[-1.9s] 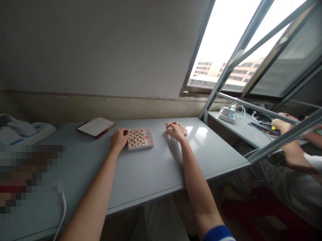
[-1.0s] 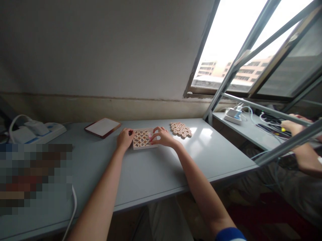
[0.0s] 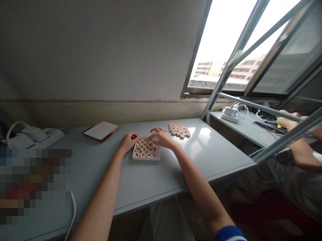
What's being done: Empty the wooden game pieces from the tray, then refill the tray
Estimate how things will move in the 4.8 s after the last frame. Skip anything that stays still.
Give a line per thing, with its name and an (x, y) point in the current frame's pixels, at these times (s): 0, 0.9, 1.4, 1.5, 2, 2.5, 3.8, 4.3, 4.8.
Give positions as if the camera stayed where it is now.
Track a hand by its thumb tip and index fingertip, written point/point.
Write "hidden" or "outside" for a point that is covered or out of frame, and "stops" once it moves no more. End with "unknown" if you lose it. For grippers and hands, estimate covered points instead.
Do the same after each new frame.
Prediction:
round wooden game piece: (149, 141) (167, 124) (165, 125) (165, 125) hidden hidden hidden hidden hidden
right hand: (153, 143)/(149, 139) (167, 124)/(165, 124) (151, 141)/(145, 141) (152, 141)/(146, 141) (153, 140)/(150, 136) (152, 137)/(152, 133) unknown

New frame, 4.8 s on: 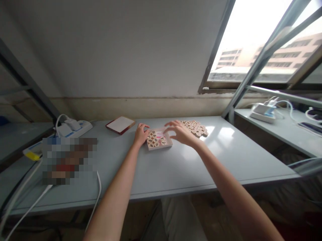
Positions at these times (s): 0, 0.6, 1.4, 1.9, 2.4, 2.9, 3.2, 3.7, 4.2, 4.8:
round wooden game piece: (159, 141) (169, 126) hidden hidden hidden hidden hidden hidden hidden hidden
round wooden game piece: (164, 142) (164, 142) (161, 144) (180, 132) hidden hidden hidden hidden hidden hidden
round wooden game piece: hidden hidden hidden (154, 134) (154, 134) (158, 131) (178, 124) hidden hidden hidden
right hand: (168, 139)/(164, 133) (169, 130)/(169, 126) (164, 144)/(160, 140) (179, 134)/(179, 132) (173, 131)/(171, 127) (160, 134)/(158, 129) (177, 124)/(177, 122) (163, 137)/(159, 133) (160, 135)/(160, 132) (164, 134)/(160, 131)

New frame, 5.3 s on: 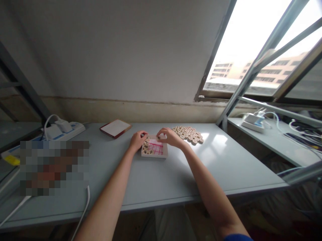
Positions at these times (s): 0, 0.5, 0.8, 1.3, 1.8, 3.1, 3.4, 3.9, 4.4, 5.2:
white square tray: (154, 147) (154, 147) (154, 147) (154, 147) (154, 147) (155, 154) stops
round wooden game piece: (158, 139) (174, 133) hidden hidden hidden hidden hidden hidden hidden hidden
round wooden game piece: (150, 152) (150, 152) (149, 151) (163, 137) (178, 137) hidden hidden hidden hidden hidden
round wooden game piece: hidden hidden hidden (146, 141) (146, 141) (169, 132) (170, 131) hidden hidden hidden
round wooden game piece: hidden hidden hidden (148, 146) (148, 146) (148, 146) (148, 146) (148, 146) (153, 140) (160, 137)
right hand: (160, 140)/(158, 137) (173, 136)/(170, 133) (154, 153)/(148, 149) (165, 140)/(162, 138) (178, 139)/(175, 137) (169, 132)/(168, 131) (171, 132)/(169, 131) (152, 148)/(148, 145) (156, 143)/(155, 138) (163, 137)/(161, 134)

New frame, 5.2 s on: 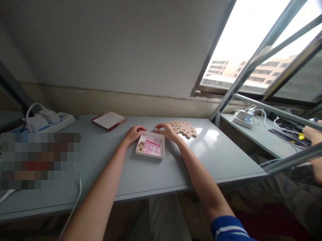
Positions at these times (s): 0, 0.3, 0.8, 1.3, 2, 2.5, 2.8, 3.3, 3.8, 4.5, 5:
white square tray: (151, 145) (151, 145) (151, 145) (150, 145) (149, 144) (150, 144) (149, 143) (148, 142) (148, 140) (143, 135) (148, 136)
folded white sheet with red grid: (152, 147) (152, 147) (152, 147) (152, 147) (152, 147) (152, 147) (152, 147) (152, 147) (149, 142) (169, 156) (168, 152)
round wooden game piece: (156, 130) (164, 128) hidden hidden hidden hidden hidden hidden hidden hidden hidden
round wooden game piece: (142, 143) (142, 143) (142, 143) (148, 134) hidden hidden hidden hidden hidden hidden hidden
round wooden game piece: (140, 149) (140, 149) (140, 149) (140, 149) (140, 149) (153, 130) (169, 129) hidden hidden hidden hidden
left hand: (144, 132)/(146, 132) (144, 132)/(146, 132) (144, 132)/(146, 131) (144, 131)/(146, 131) (144, 131)/(146, 131) (144, 131)/(146, 131) (143, 131)/(145, 131) (142, 130)/(144, 130) (140, 128)/(142, 128) (130, 121)/(134, 123) (139, 119)/(137, 114)
right hand: (158, 131)/(156, 128) (164, 127)/(163, 126) (160, 128)/(157, 123) (150, 137)/(149, 133) (157, 136)/(152, 132) (155, 135)/(155, 131) (168, 132)/(169, 129) (159, 132)/(157, 130) (153, 139)/(149, 137) (170, 141)/(167, 136) (169, 143)/(170, 143)

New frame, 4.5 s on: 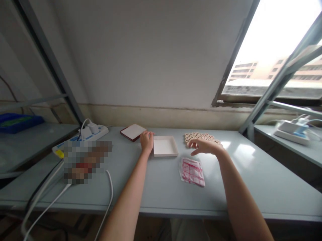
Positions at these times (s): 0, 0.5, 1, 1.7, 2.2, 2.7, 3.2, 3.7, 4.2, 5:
white square tray: (165, 147) (171, 149) (171, 149) (171, 149) (171, 149) (176, 150) stops
folded white sheet with red grid: (192, 172) (191, 167) (172, 148) (172, 138) (169, 146) (171, 148) (171, 149) (174, 151) stops
left hand: (151, 132)/(155, 134) (160, 131)/(158, 126) (169, 134)/(170, 144) (168, 134)/(163, 127) (166, 140)/(165, 136) (166, 144)/(164, 140) (166, 144)/(164, 141) (168, 144)/(166, 144) (167, 145)/(164, 145) (164, 146)/(163, 142)
right hand: (192, 155)/(189, 149) (191, 157)/(192, 156) (176, 138)/(176, 139) (174, 138)/(171, 137) (174, 145)/(172, 141) (178, 147)/(174, 144) (178, 147)/(174, 145) (178, 144)/(175, 142) (176, 148)/(175, 141) (177, 149)/(175, 146)

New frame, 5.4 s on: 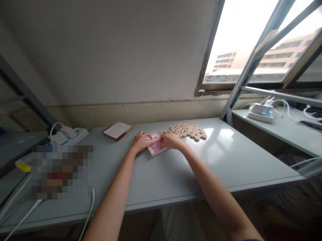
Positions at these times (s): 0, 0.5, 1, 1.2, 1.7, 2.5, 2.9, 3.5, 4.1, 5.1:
white square tray: (157, 144) (158, 144) (160, 149) (159, 150) (160, 149) stops
folded white sheet with red grid: (157, 144) (157, 144) (161, 153) stops
round wooden game piece: hidden hidden hidden (176, 135) (173, 137) (153, 140) (153, 143) (153, 142) hidden hidden
round wooden game piece: hidden hidden hidden hidden hidden hidden (178, 134) (176, 138) (159, 141) (156, 142)
left hand: (153, 142)/(151, 139) (154, 143)/(153, 138) (157, 144)/(157, 141) (158, 143)/(159, 140) (152, 140)/(151, 132) (152, 135)/(154, 136) (156, 144)/(157, 139) (156, 143)/(157, 139) (155, 142)/(157, 140) (156, 140)/(154, 139)
right hand: (162, 143)/(162, 141) (160, 147)/(161, 140) (165, 140)/(163, 135) (180, 136)/(178, 132) (173, 138)/(174, 136) (155, 144)/(154, 138) (177, 135)/(177, 132) (175, 140)/(175, 136) (162, 145)/(160, 139) (172, 136)/(173, 134)

